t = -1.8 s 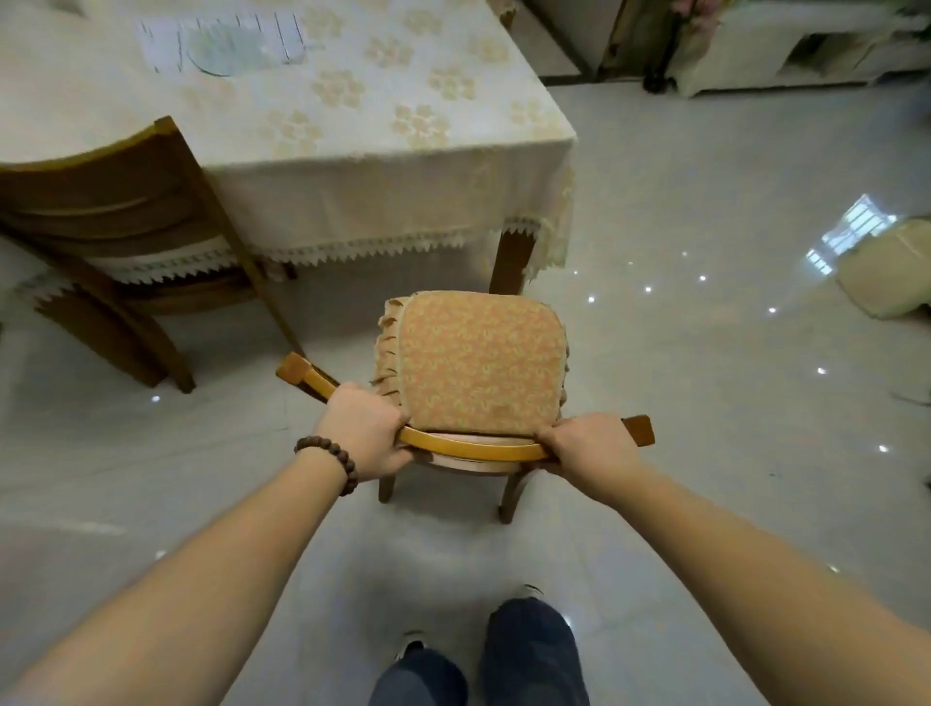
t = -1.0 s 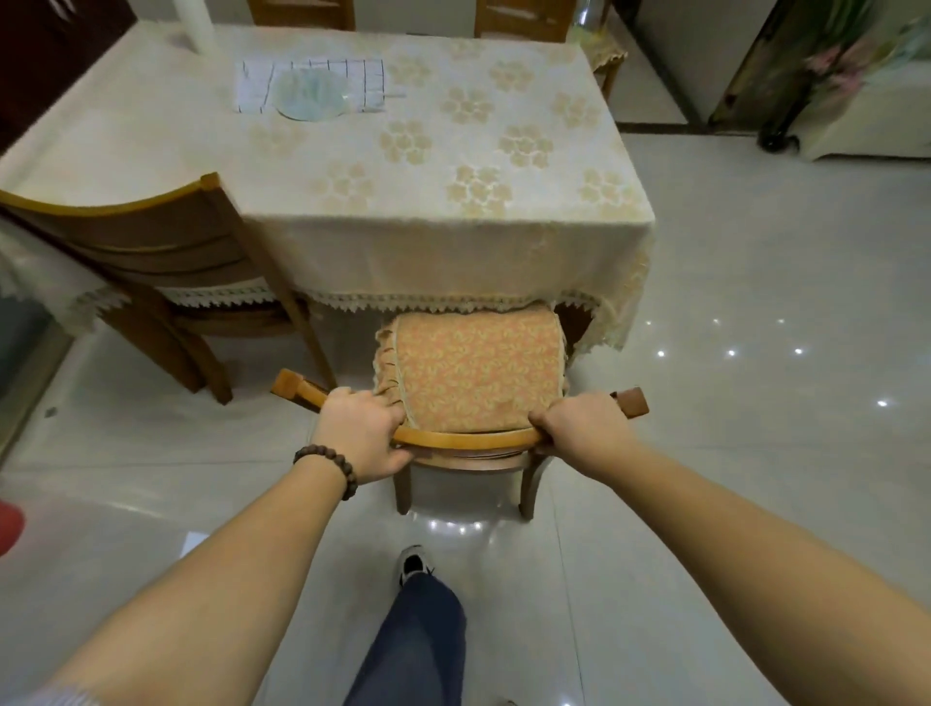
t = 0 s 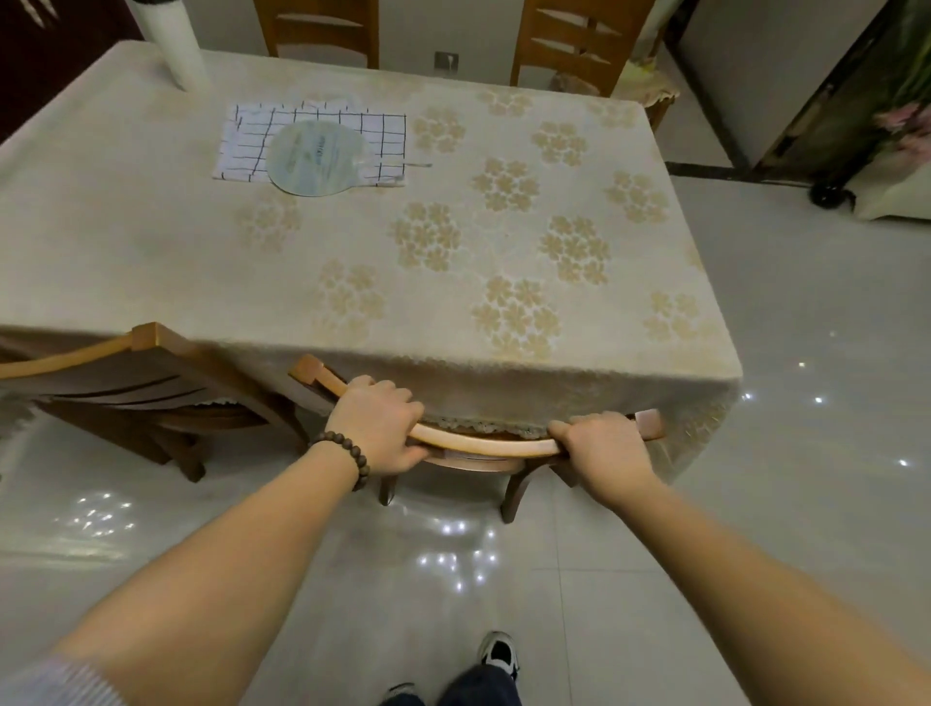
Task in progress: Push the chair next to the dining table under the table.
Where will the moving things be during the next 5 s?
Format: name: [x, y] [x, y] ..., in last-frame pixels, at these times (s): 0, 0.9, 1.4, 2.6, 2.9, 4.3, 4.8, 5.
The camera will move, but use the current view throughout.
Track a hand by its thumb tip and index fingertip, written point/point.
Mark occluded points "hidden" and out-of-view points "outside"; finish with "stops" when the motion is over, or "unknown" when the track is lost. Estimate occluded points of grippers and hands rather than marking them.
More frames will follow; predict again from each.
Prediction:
wooden chair with peach cushion: [473, 445] [540, 425] [511, 419] [549, 415] stops
left hand: [438, 446]/[408, 424] [534, 390]/[494, 334] [478, 364]/[448, 323] [765, 528]/[748, 468] [891, 471]/[859, 420] [761, 126]/[734, 113] [729, 34]/[704, 27] [698, 20]/[675, 15]
right hand: [557, 444]/[555, 438] [606, 384]/[604, 356] [580, 376]/[575, 355] [866, 587]/[891, 564] outside [801, 133]/[795, 125] [756, 42]/[748, 35] [721, 30]/[713, 21]

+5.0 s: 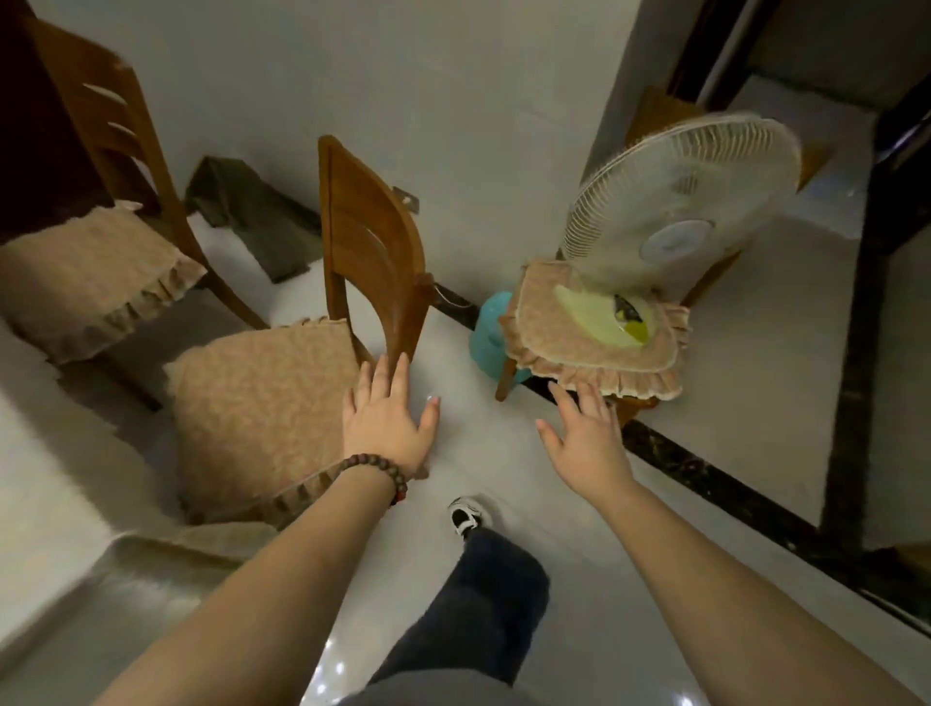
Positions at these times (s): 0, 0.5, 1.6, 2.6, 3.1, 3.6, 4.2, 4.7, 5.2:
wooden chair with peach cushion: [308, 364] [308, 364] [335, 317] [233, 356] [178, 376] [144, 364] [121, 359] [117, 404] [92, 404]
left hand: [435, 390]/[402, 352] [424, 281]/[400, 237] [411, 252]/[386, 250] [279, 319]/[257, 322] [229, 330]/[210, 329] [141, 267]/[139, 281] [79, 238]/[47, 300] [59, 300]/outside [45, 292]/outside
right hand: [542, 417]/[555, 379] [468, 218]/[465, 192] [384, 205]/[351, 212] [254, 241]/[253, 246] [137, 242]/[141, 248] [64, 224]/[63, 225] [52, 232]/outside [46, 284]/outside [21, 280]/outside

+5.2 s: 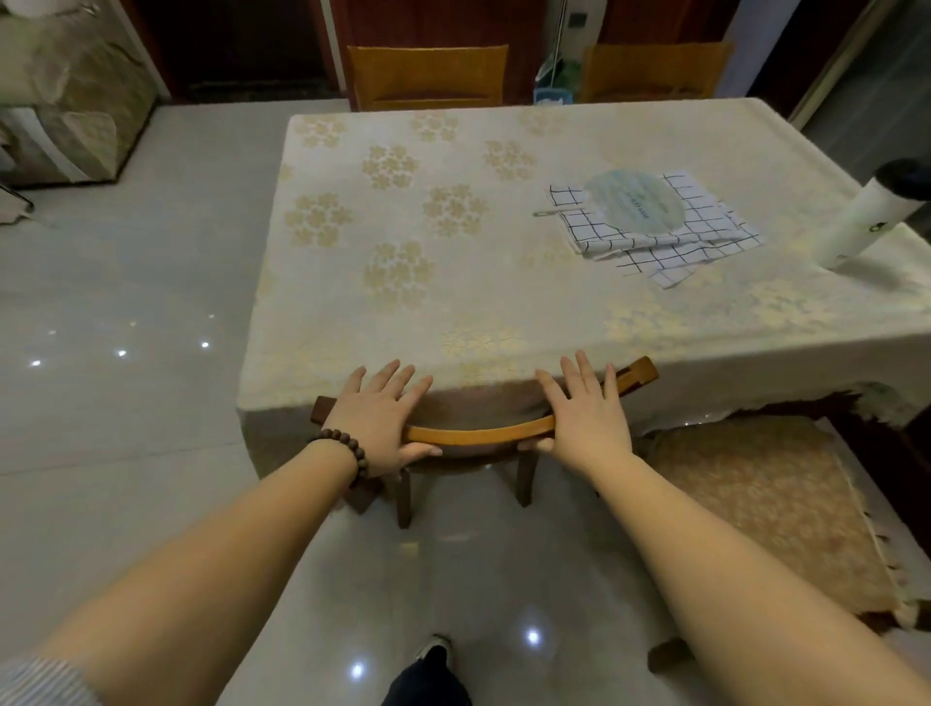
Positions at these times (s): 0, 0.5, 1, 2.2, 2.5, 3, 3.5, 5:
wooden chair with peach cushion: [778, 531] [778, 531] [778, 531] [778, 531] [778, 531] [815, 574] [795, 572] [700, 457]
left hand: [444, 443]/[432, 371] [600, 493]/[593, 419] outside/[883, 678] outside outside outside outside [913, 490]/[851, 465]
right hand: [522, 433]/[537, 361] [643, 487]/[684, 442] outside outside outside outside outside outside

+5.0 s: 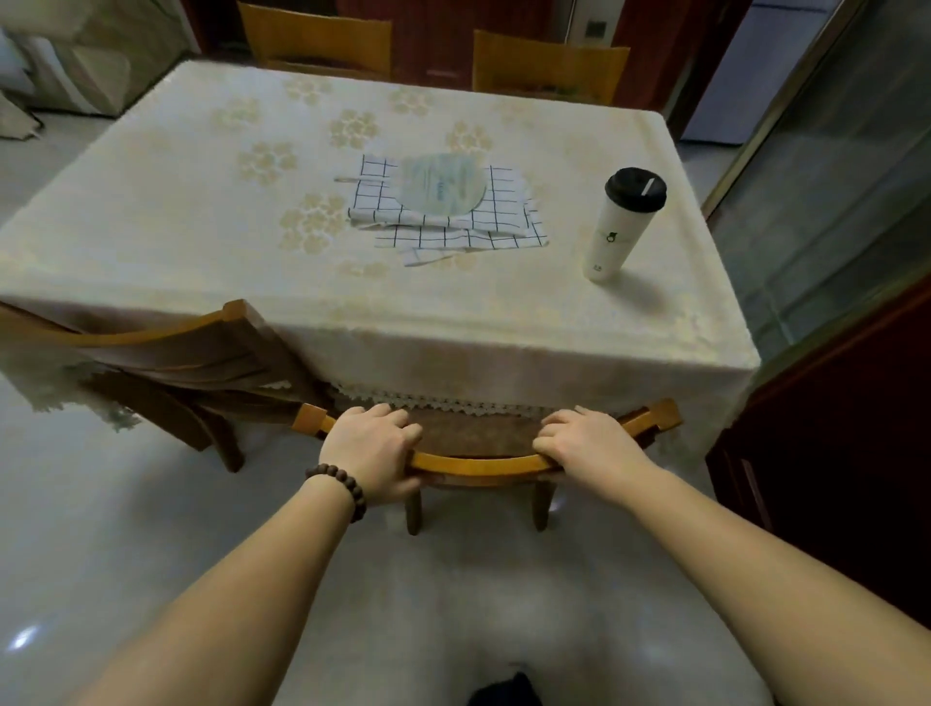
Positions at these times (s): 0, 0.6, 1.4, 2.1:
wooden chair with peach cushion: [477, 457] [515, 435] [525, 428] [510, 415]
left hand: [436, 479]/[412, 447] [520, 408]/[495, 378] [537, 391]/[494, 344] [515, 380]/[492, 310]
right hand: [539, 468]/[532, 454] [600, 415]/[604, 407] [613, 389]/[619, 350] [596, 377]/[597, 329]

